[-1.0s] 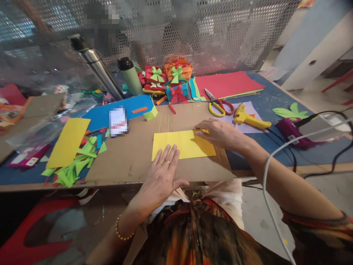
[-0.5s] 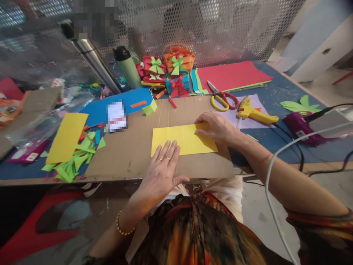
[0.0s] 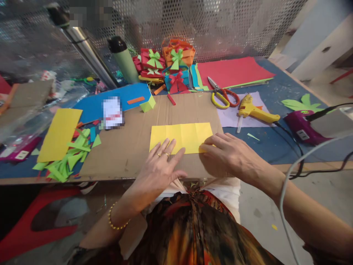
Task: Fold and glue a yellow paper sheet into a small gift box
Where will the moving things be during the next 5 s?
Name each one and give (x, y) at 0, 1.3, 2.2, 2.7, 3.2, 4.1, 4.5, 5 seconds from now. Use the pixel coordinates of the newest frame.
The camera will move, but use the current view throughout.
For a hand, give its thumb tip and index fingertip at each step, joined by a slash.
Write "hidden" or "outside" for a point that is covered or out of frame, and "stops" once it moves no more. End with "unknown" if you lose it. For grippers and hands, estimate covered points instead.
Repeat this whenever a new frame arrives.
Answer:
left hand: (186, 173)/(183, 149) (161, 144)/(160, 151) (162, 147)/(159, 151) (160, 147)/(158, 150) (158, 148)/(156, 151) (155, 146)/(154, 151) (155, 146)/(153, 151) (154, 148)/(157, 146)
right hand: (207, 155)/(203, 155) (206, 145)/(207, 150) stops

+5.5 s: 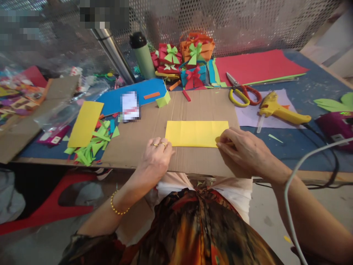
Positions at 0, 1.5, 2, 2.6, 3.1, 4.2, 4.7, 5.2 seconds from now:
left hand: (173, 149)/(171, 151) (192, 167)/(198, 140) (192, 168)/(197, 142) (192, 166)/(198, 143) (192, 167)/(197, 143) (188, 165)/(171, 143) (191, 170)/(181, 142) (191, 168)/(170, 144)
right hand: (220, 142)/(222, 146) (201, 162)/(200, 142) (221, 165)/(222, 147) (205, 174)/(207, 146) (222, 168)/(233, 143) (198, 175)/(200, 149) (199, 171)/(200, 150) (200, 171)/(199, 149)

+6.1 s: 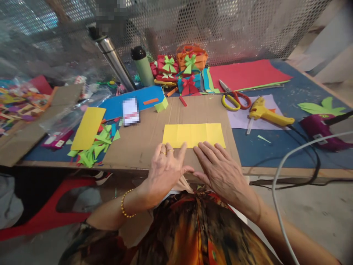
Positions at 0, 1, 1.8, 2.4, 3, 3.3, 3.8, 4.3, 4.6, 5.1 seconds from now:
left hand: (190, 167)/(182, 142) (191, 162)/(184, 142) (188, 168)/(182, 145) (192, 164)/(185, 143) (193, 164)/(185, 142) (193, 167)/(186, 142) (192, 164)/(176, 144) (207, 171)/(188, 141) (210, 179)/(195, 147) (210, 177)/(200, 149)
right hand: (191, 173)/(194, 148) (215, 165)/(219, 154) (212, 170)/(210, 152) (213, 169)/(211, 149) (194, 169)/(195, 147) (212, 167)/(215, 146) (201, 171)/(202, 148) (201, 172)/(201, 147) stops

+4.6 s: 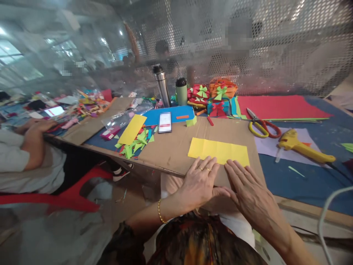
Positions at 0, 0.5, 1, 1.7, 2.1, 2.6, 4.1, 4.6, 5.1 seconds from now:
left hand: (232, 196)/(219, 162) (233, 194)/(224, 165) (220, 196)/(213, 163) (237, 202)/(225, 163) (236, 200)/(224, 164) (239, 204)/(224, 165) (230, 199)/(223, 161) (221, 195)/(218, 161) (243, 198)/(231, 169)
right hand: (223, 187)/(225, 163) (223, 189)/(226, 162) (220, 189)/(224, 163) (223, 191)/(227, 163) (224, 191)/(227, 163) (247, 191)/(255, 165) (221, 189)/(225, 165) (246, 176)/(241, 174) (246, 174)/(239, 173)

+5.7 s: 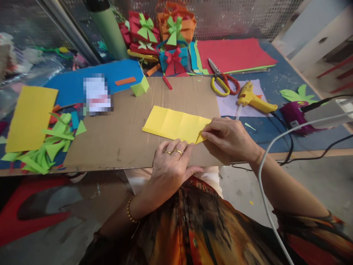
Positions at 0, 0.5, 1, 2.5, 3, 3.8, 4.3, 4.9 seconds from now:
left hand: (205, 167)/(193, 145) (202, 164)/(193, 144) (204, 167)/(194, 142) (206, 169)/(195, 141) (208, 168)/(195, 138) (199, 162)/(194, 137) (202, 164)/(194, 137) (205, 165)/(191, 135)
right hand: (203, 133)/(203, 137) (200, 132)/(200, 133) (199, 132)/(201, 133) (202, 127)/(202, 130) (197, 166)/(192, 134) (200, 156)/(196, 133) (203, 156)/(200, 132) (202, 159)/(201, 133)

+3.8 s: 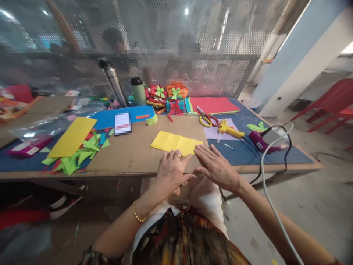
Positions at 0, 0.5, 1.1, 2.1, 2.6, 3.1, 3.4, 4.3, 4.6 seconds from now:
right hand: (195, 170)/(191, 151) (197, 169)/(195, 151) (196, 170)/(195, 151) (197, 168)/(195, 150) (193, 167)/(192, 151) (193, 167)/(192, 151) (194, 166)/(191, 151) (193, 166)/(189, 152) (196, 164)/(197, 147)

